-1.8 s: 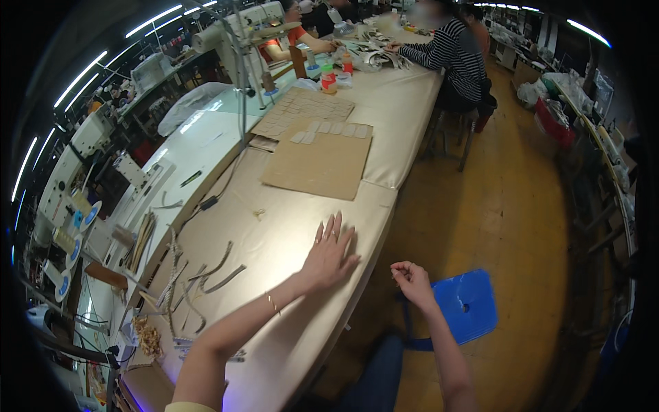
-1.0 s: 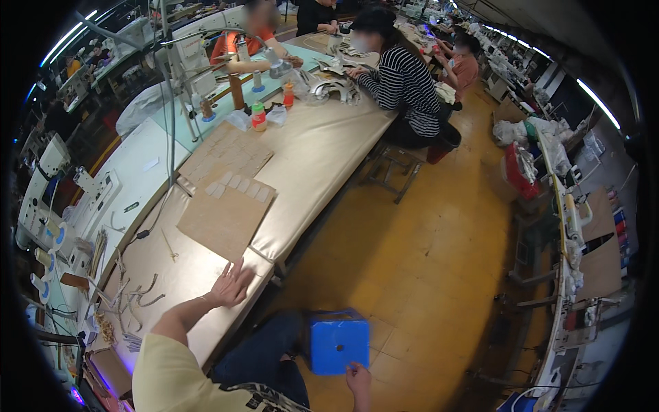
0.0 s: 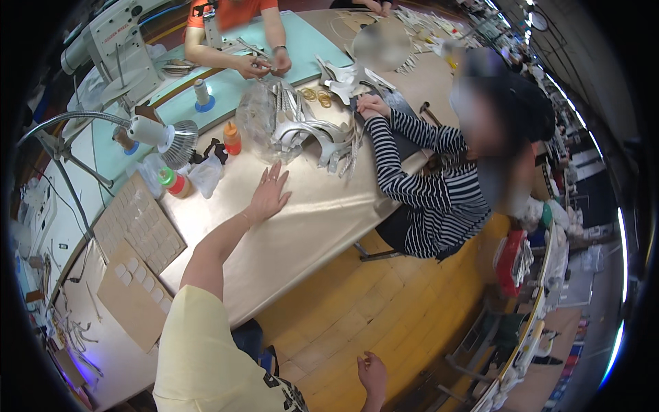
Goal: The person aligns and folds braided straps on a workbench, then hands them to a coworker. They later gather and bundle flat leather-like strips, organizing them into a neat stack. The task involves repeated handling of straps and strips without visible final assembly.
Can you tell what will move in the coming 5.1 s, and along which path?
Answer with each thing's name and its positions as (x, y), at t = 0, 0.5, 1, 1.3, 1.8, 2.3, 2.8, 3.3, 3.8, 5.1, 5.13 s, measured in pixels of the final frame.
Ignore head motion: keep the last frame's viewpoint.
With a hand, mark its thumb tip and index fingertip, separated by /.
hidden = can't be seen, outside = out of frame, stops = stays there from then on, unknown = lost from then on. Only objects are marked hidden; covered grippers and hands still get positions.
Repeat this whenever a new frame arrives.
left hand: (289, 194)/(285, 172) (290, 197)/(288, 177) (290, 199)/(284, 181) (287, 200)/(275, 181) (288, 205)/(274, 188) (288, 209)/(274, 190) unknown
right hand: (359, 358)/(366, 353) (341, 298)/(346, 289) (306, 185)/(304, 181) (287, 110)/(284, 111) (260, 86)/(260, 95) (268, 89)/(268, 97) (273, 83)/(270, 86) (272, 84)/(269, 84) (276, 90)/(274, 89) stops

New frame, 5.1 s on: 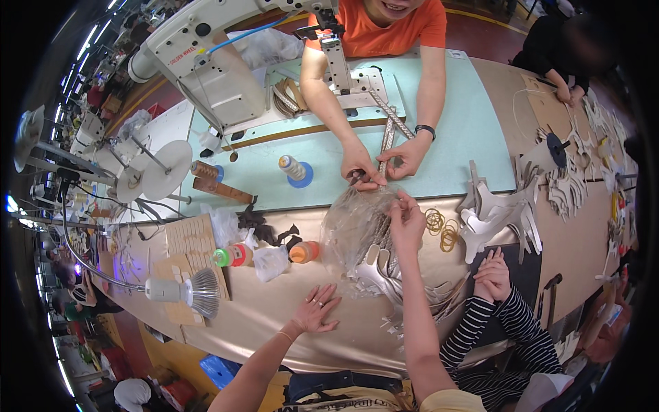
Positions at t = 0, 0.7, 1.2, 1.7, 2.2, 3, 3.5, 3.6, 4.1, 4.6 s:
silver braided strap with brown backing: hidden hidden hidden hidden hidden (397, 358) (351, 349) (357, 352) (376, 341) (386, 333)
left hand: (337, 321)/(338, 297) (394, 346)/(403, 324) outside outside outside (333, 381)/(338, 382) (318, 356)/(327, 350) (327, 351)/(335, 342) (361, 329)/(368, 326) (363, 318)/(372, 312)
right hand: (395, 203)/(399, 193) (383, 185)/(394, 173) (383, 163)/(391, 152) (372, 178)/(377, 152) (382, 192)/(383, 187) (399, 334)/(387, 334) (342, 346)/(341, 334) (349, 348)/(362, 329) (371, 347)/(391, 327) (384, 342)/(395, 327)

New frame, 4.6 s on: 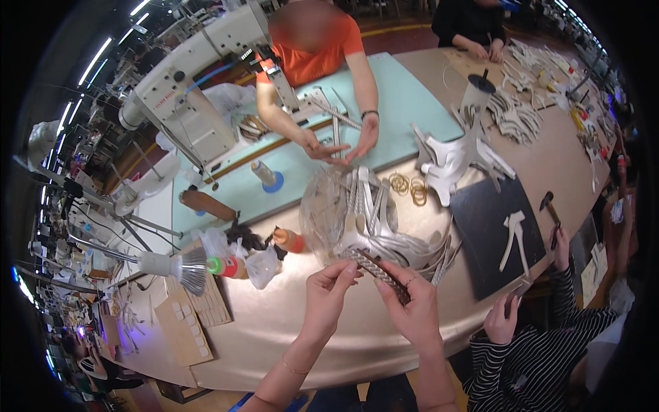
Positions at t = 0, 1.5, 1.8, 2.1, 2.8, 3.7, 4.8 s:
silver braided strap with brown backing: (381, 274) (382, 227) (388, 223) (393, 220) (422, 223) (440, 238) (430, 246)
left hand: (352, 266)/(360, 261) (374, 213)/(376, 210) (379, 214)/(385, 211) (385, 214)/(391, 212) (420, 224)/(403, 192) (436, 232)/(423, 204) (426, 239)/(402, 213)
right hand: (381, 281)/(386, 261) (381, 223)/(386, 220) (393, 223)/(392, 224) (400, 218)/(397, 219) (428, 220)/(427, 222) (446, 235)/(442, 236) (437, 245)/(441, 237)

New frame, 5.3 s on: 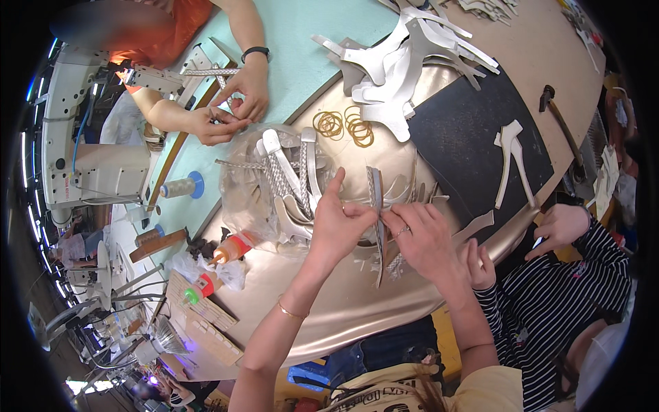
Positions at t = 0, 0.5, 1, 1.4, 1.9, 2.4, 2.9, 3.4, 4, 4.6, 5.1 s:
silver braided strap with brown backing: (380, 224) (380, 237) (380, 243) (369, 237) (367, 228) (361, 225) (317, 226) (272, 203) (271, 190) (273, 193) (269, 196)
left hand: (371, 213)/(338, 175) (372, 228)/(342, 185) (374, 237)/(346, 190) (362, 235)/(344, 188) (357, 237)/(341, 195) (357, 242)/(320, 199) (307, 223)/(292, 187) (261, 202)/(256, 181) (269, 201)/(255, 181) (271, 205)/(255, 184) (266, 200)/(250, 181)
right hand: (392, 227)/(389, 213) (395, 197)/(393, 188) (402, 193)/(399, 184) (391, 224)/(386, 213) (388, 222)/(386, 205) (369, 216)/(366, 199) (321, 192)/(315, 163) (270, 175)/(265, 150) (269, 164)/(267, 132) (271, 171)/(271, 134) (271, 194)/(268, 147)

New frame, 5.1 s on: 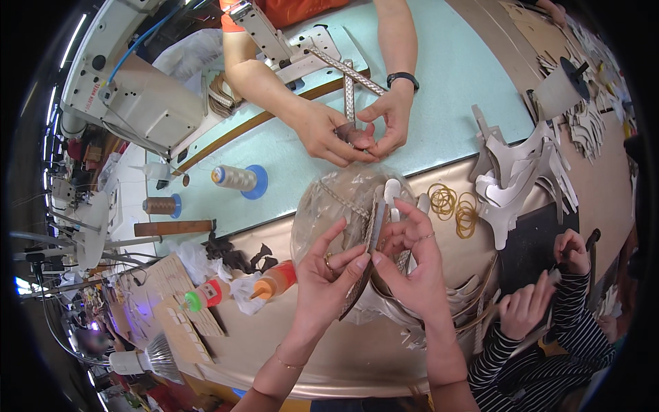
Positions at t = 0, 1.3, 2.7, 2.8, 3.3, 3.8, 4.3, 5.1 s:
silver braided strap with brown backing: (369, 255) (388, 269) (385, 281) (385, 281) (397, 286) (384, 327) (387, 328) (376, 306)
left hand: (364, 258)/(341, 221) (382, 279)/(356, 234) (379, 285)/(370, 251) (379, 284)/(369, 250) (389, 309)/(370, 264) (373, 322)/(372, 298) (376, 321)/(376, 305) (312, 302)/(300, 256)
right hand: (376, 256)/(395, 202) (405, 236)/(428, 188) (398, 278)/(432, 208) (396, 283)/(430, 212) (414, 292)/(437, 230) (404, 310)/(436, 239) (398, 310)/(429, 244) (391, 325)/(394, 304)

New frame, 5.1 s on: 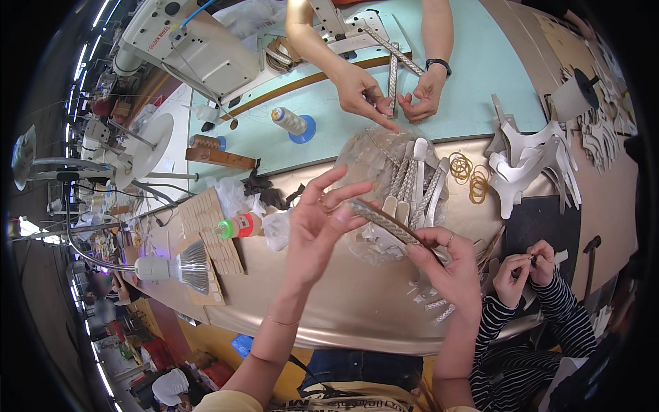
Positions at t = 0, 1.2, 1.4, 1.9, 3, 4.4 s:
silver braided strap with brown backing: (399, 231) (384, 263) (382, 256) (381, 245) (302, 282) (320, 283)
left hand: (354, 206)/(348, 173) (363, 262)/(370, 228) (365, 258)/(370, 224) (355, 252)/(347, 233) (330, 316)/(327, 278) (336, 310)/(339, 281)
right hand: (410, 249)/(414, 233) (391, 268)/(399, 258) (390, 261)/(398, 252) (390, 254)/(399, 241) (350, 327)/(343, 325) (359, 328)/(355, 320)

